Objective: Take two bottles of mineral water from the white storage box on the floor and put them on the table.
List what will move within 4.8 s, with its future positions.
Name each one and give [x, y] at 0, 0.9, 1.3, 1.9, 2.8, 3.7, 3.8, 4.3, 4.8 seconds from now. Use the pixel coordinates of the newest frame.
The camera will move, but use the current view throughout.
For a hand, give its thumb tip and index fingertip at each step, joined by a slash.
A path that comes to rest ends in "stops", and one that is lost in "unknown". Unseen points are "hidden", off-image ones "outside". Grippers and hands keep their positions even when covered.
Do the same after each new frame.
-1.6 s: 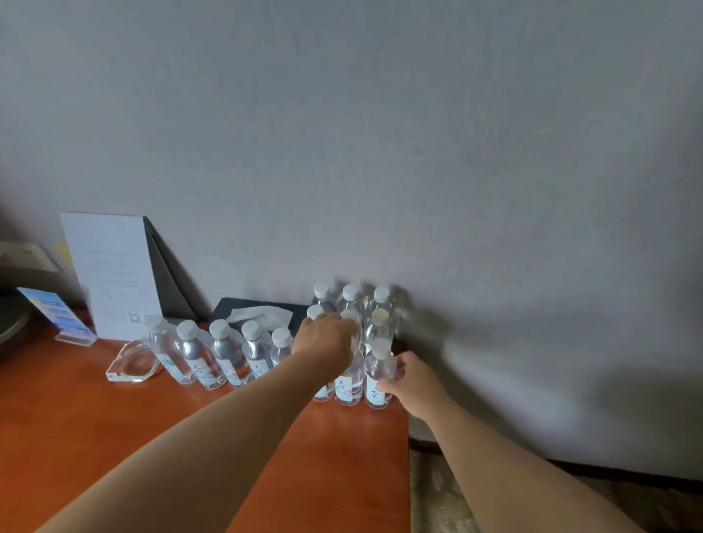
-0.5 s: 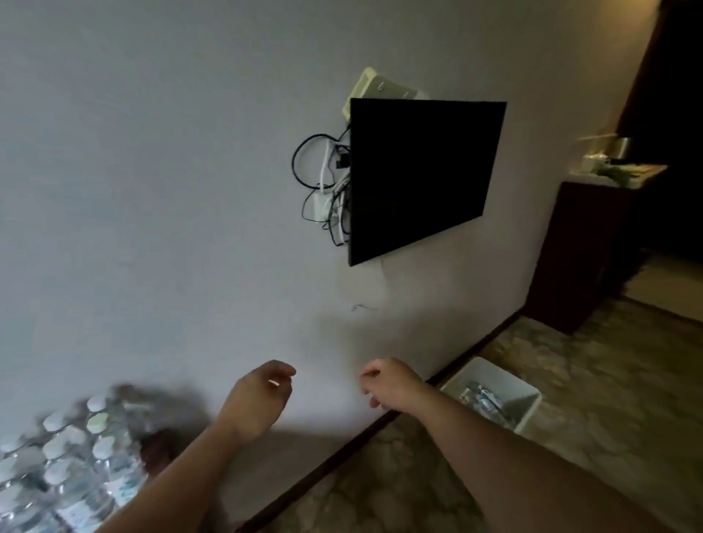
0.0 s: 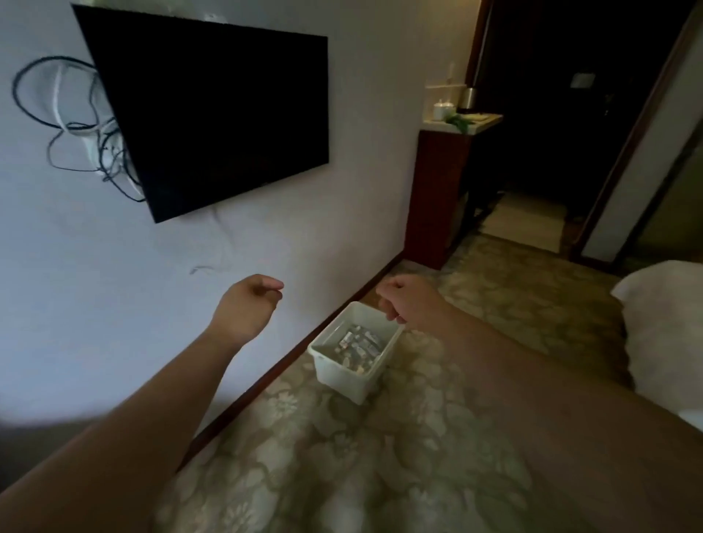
clear water bottle with white cap: hidden hidden hidden [348, 356] [342, 346] [329, 249] [332, 244] [352, 241] [284, 305]
clear water bottle with white cap: hidden hidden hidden [360, 349] [354, 353] [339, 235] [338, 230] [342, 197] [269, 225]
left hand: [274, 295]/[286, 291] [331, 259]/[336, 254] [334, 291]/[339, 286] [354, 361]/[340, 360] [344, 345]/[334, 347] [317, 232]/[314, 230] [323, 223]/[313, 218] [344, 215]/[333, 225] [248, 240]/[222, 258]
right hand: [384, 290]/[379, 299] [392, 262]/[391, 268] [378, 287]/[378, 288] [361, 356]/[365, 353] [356, 359]/[361, 348] [353, 237]/[337, 237] [352, 232]/[331, 230] [346, 186]/[315, 196] [262, 187]/[210, 204]

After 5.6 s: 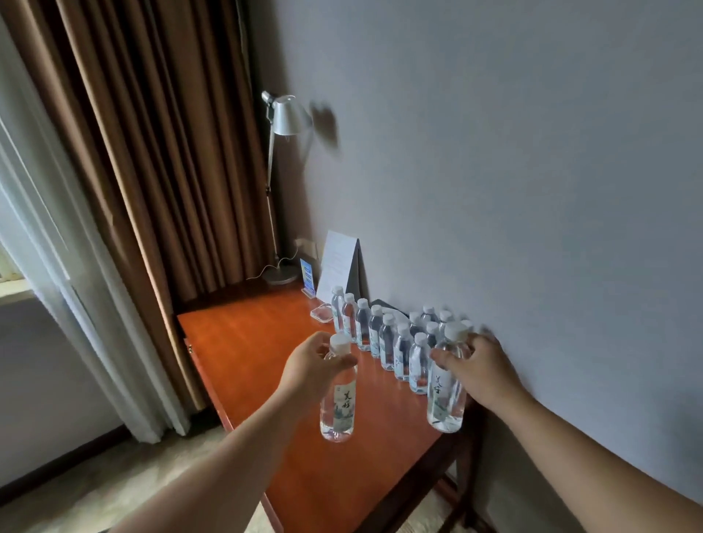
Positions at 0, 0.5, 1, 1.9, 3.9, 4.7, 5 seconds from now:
clear water bottle with white cap: [339, 392] [372, 365] [398, 373] [399, 372] hidden hidden hidden
clear water bottle with white cap: [447, 380] [413, 382] [411, 386] [415, 382] hidden hidden hidden
left hand: [359, 354]/[344, 337] [386, 352]/[385, 337] [400, 362]/[409, 350] [396, 355]/[409, 350] unknown
right hand: [430, 351]/[444, 344] [405, 361]/[425, 358] [411, 375]/[421, 368] [417, 370]/[422, 369] unknown

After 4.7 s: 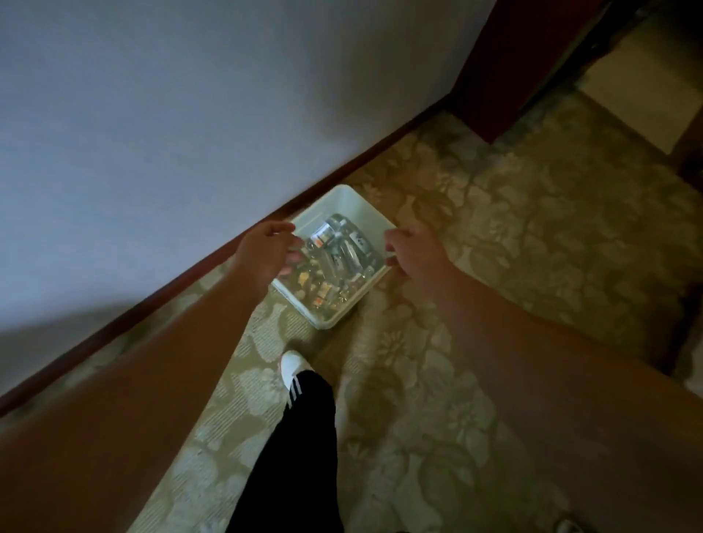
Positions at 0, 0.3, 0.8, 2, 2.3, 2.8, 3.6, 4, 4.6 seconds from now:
clear water bottle with white cap: hidden [325, 294] [325, 294] [285, 212] [174, 190] hidden hidden hidden hidden
clear water bottle with white cap: hidden hidden hidden [326, 187] [259, 144] hidden hidden hidden hidden
left hand: [291, 239]/[294, 230] [300, 207]/[303, 200] [322, 268]/[327, 269] [293, 228]/[273, 220] [190, 198]/[127, 200] unknown
right hand: [387, 236]/[385, 246] [361, 204]/[360, 210] [357, 258]/[357, 258] [317, 178]/[319, 193] [250, 128]/[257, 159] unknown

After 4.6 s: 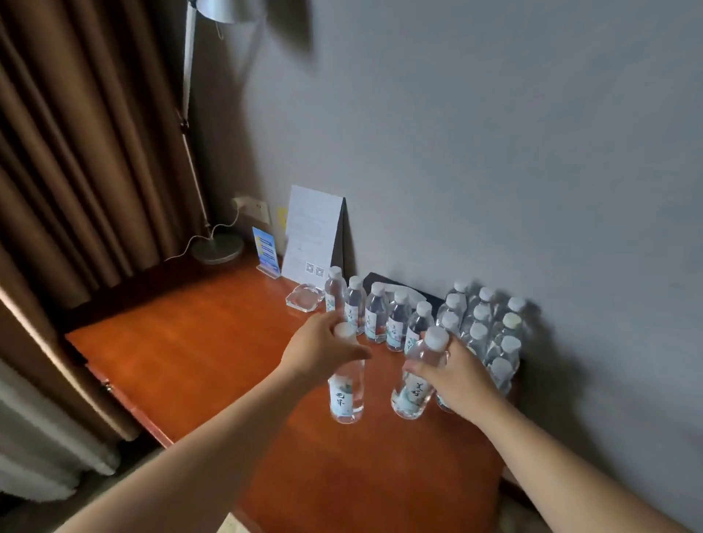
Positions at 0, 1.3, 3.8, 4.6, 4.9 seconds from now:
clear water bottle with white cap: [346, 377] [398, 344] hidden hidden hidden
clear water bottle with white cap: [418, 377] [422, 357] hidden hidden hidden
left hand: [376, 350]/[356, 333] [402, 325]/[421, 326] unknown
right hand: [400, 363]/[416, 351] [432, 345]/[436, 342] unknown

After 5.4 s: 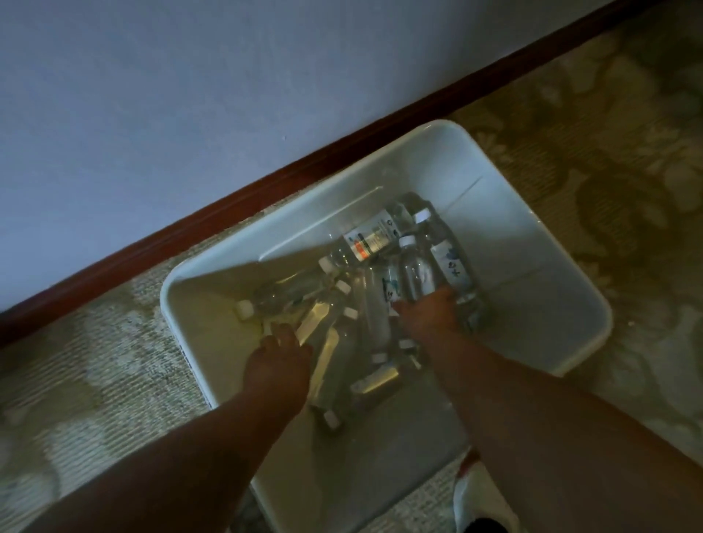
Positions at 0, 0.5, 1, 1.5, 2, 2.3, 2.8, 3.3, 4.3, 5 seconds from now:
clear water bottle with white cap: [281, 341] [255, 317] hidden hidden hidden hidden hidden hidden hidden hidden
clear water bottle with white cap: [418, 277] [390, 265] hidden hidden hidden hidden hidden hidden hidden hidden
left hand: [298, 377]/[304, 340] [253, 326]/[240, 280] unknown
right hand: [394, 304]/[436, 294] [358, 310]/[379, 270] unknown

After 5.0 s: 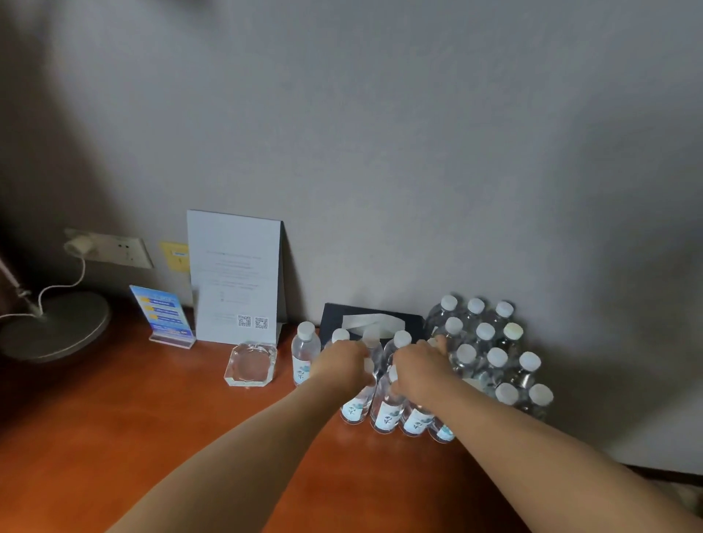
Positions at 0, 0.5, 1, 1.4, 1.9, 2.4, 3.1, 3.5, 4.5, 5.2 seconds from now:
clear water bottle with white cap: [357, 397] [359, 396] [380, 397] hidden hidden hidden hidden hidden hidden hidden
clear water bottle with white cap: [388, 403] [388, 402] [381, 386] [381, 386] hidden hidden hidden hidden hidden hidden
left hand: [371, 375]/[369, 359] [366, 376]/[365, 347] [512, 374]/[521, 374] outside outside outside outside outside outside outside
right hand: [400, 376]/[403, 373] [389, 385]/[394, 361] [515, 377]/[508, 383] outside outside outside outside outside outside outside

